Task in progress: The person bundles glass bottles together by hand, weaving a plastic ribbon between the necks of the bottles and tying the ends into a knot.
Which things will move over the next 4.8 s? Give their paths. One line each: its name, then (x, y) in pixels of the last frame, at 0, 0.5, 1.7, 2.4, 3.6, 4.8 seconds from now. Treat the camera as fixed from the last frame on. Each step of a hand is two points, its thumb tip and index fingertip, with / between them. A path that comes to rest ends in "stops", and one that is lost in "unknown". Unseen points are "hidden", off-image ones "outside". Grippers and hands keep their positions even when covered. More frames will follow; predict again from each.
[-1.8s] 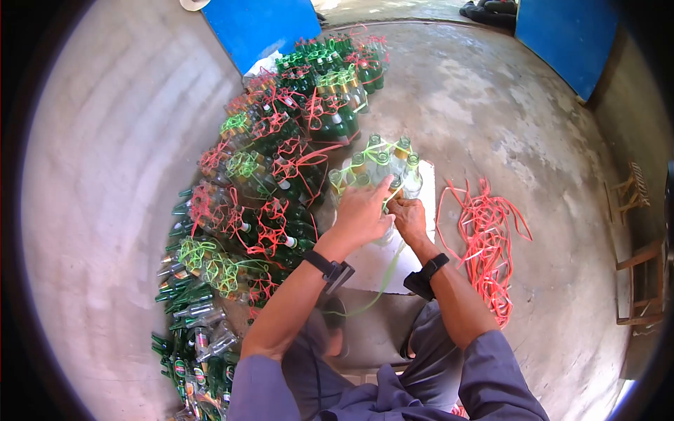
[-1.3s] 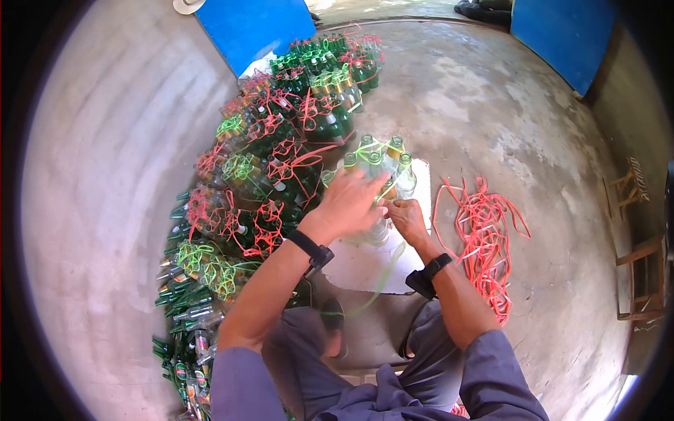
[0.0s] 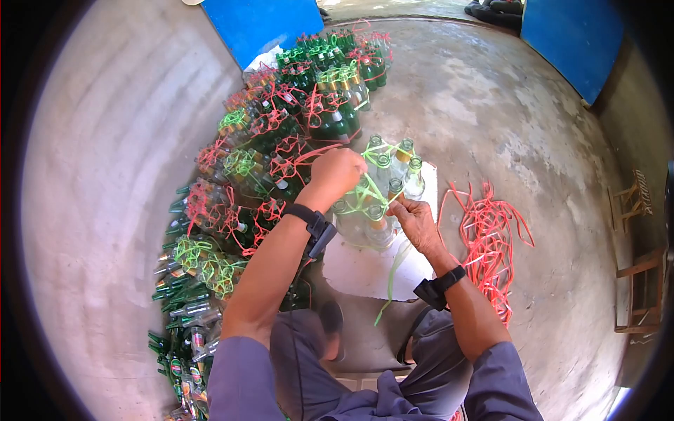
green plastic ribbon: (377, 196) (380, 200) (383, 204) (396, 211) (407, 190) (405, 202)
left hand: (360, 170)/(364, 168) (359, 171)/(364, 171) (362, 170)/(365, 173) (387, 222)/(386, 186) (383, 219)/(380, 190) (375, 223)/(375, 202)
right hand: (394, 205)/(388, 215) (395, 215)/(394, 227) (390, 219)/(397, 232) (408, 214)/(408, 224) (418, 187)/(420, 189) (410, 196)/(406, 202)

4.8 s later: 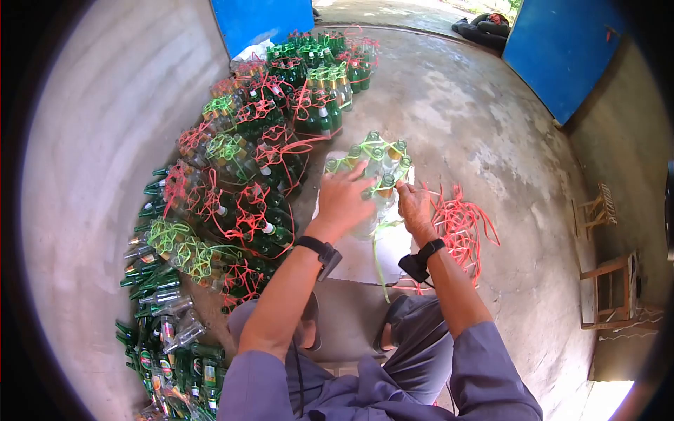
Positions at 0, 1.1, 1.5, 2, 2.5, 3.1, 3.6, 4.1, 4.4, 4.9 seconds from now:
green plastic ribbon: (392, 189) (387, 193) (391, 190) (393, 189) (385, 179) (386, 180) (390, 184) (393, 199) (394, 205) (393, 204)
left hand: (369, 203)/(370, 184) (383, 188)/(384, 169) (395, 196)/(400, 166) (401, 190)/(405, 166) (368, 161)/(370, 160) (380, 147)/(384, 149) (387, 159)/(387, 153) (387, 196)/(385, 175) (387, 199)/(385, 175) (394, 229)/(405, 216)
right hand: (398, 183)/(392, 190) (393, 193)/(390, 196) (393, 189)/(394, 199) (392, 185)/(395, 202) (399, 185)/(391, 189) (397, 186)/(392, 192) (396, 204)/(398, 213) (401, 217)/(402, 226) (400, 222)/(400, 232) (402, 222)/(397, 232)

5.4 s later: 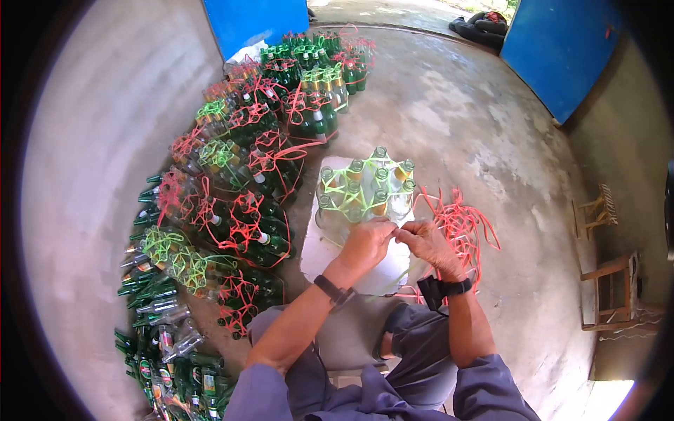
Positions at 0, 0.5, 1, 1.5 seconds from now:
bundle of clear glass bottles: (364, 195) (363, 196) (351, 207) (347, 213)
green plastic ribbon: (388, 217) (371, 208) (349, 221) (349, 232)
left hand: (394, 233)/(394, 232) (390, 229)/(387, 231) (354, 236)/(350, 245) (352, 247)/(351, 252)
right hand: (400, 230)/(400, 240) (401, 206)/(414, 200) (368, 232)/(392, 220) (379, 240)/(412, 204)

